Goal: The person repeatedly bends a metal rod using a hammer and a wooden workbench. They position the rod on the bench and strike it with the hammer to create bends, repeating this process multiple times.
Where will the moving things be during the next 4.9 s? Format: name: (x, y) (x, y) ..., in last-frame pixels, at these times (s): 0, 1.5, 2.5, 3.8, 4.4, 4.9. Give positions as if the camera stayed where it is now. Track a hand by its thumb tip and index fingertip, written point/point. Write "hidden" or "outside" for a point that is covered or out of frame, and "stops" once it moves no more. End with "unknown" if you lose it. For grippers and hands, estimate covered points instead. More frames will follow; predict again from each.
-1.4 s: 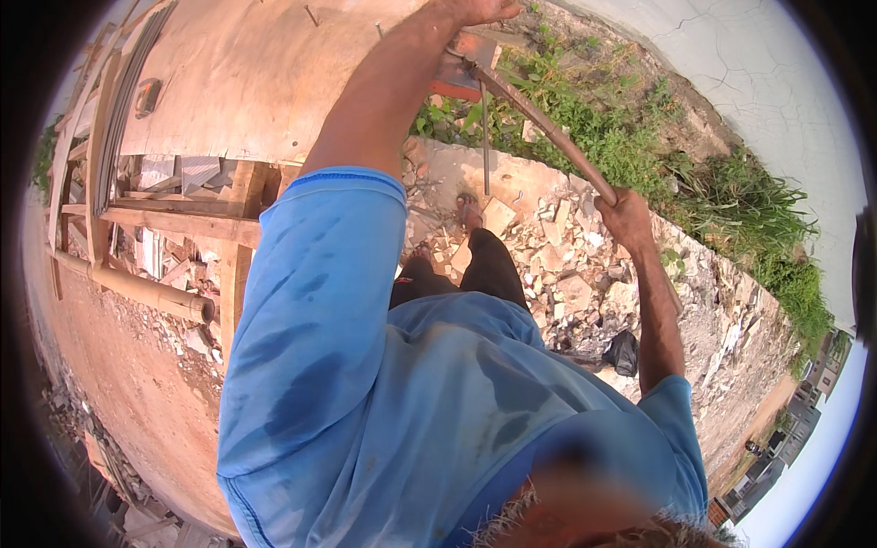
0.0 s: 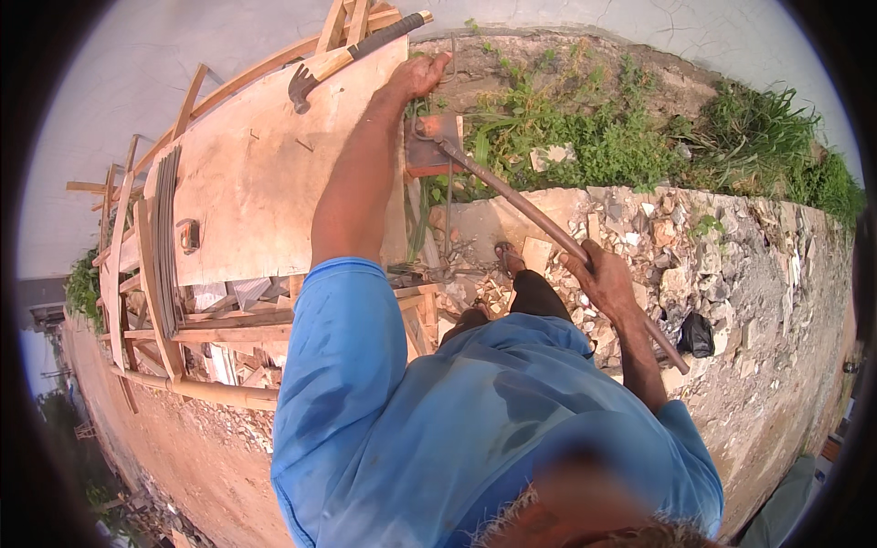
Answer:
rusty rebar bending bar: (551, 229) (607, 223) (566, 214) (592, 87) (540, 93) (529, 119)
thin steel rebar rod: (451, 171) (466, 239) hidden hidden hidden hidden
thin steel rebar rod: hidden hidden hidden (228, 186) (436, 130) (456, 144)
left hand: (451, 59)/(434, 73) (481, 250)/(469, 246) (303, 261)/(320, 244) (208, 295)/(206, 307) (346, 154)/(329, 145) (380, 154)/(356, 141)
right hand: (564, 257)/(584, 262) (611, 232)/(623, 239) (580, 227)/(591, 226) (565, 104)/(578, 123) (544, 124)/(538, 128) (543, 147)/(540, 150)

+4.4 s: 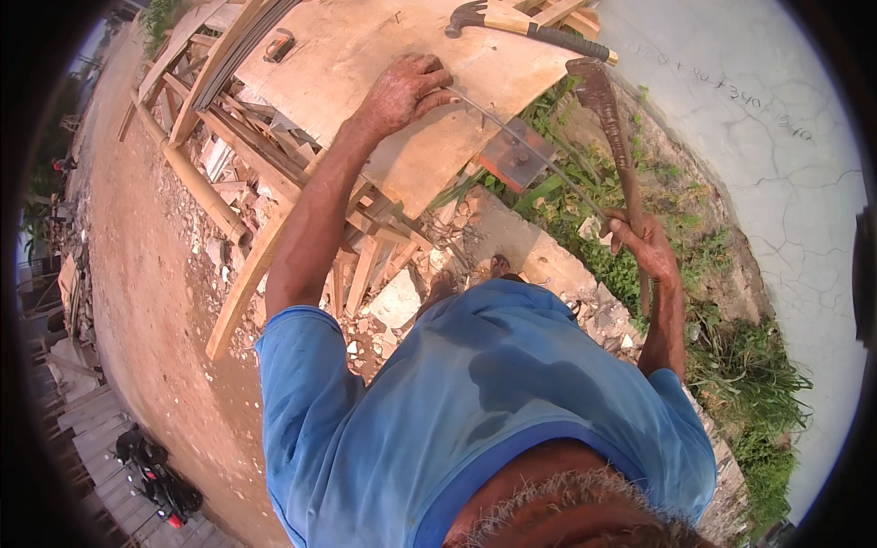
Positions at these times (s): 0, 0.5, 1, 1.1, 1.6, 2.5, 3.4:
rusty rebar bending bar: (632, 199) (605, 205) (601, 195) (600, 198) (587, 230) (631, 202) (633, 189)
thin steel rebar rod: (532, 148) (537, 170) (528, 160) (527, 160) (538, 181) (552, 199) (541, 193)
left hand: (451, 100)/(445, 82) (475, 123)/(469, 96) (498, 134)/(478, 109) (498, 134)/(478, 108) (503, 134)/(485, 107) (504, 131)/(485, 103) (565, 262)/(563, 255)
right hand: (611, 222)/(604, 219) (594, 234)/(590, 233) (595, 242)/(593, 240) (594, 243)/(593, 242) (581, 261)/(583, 256) (648, 217)/(655, 214) (645, 195)/(649, 193)

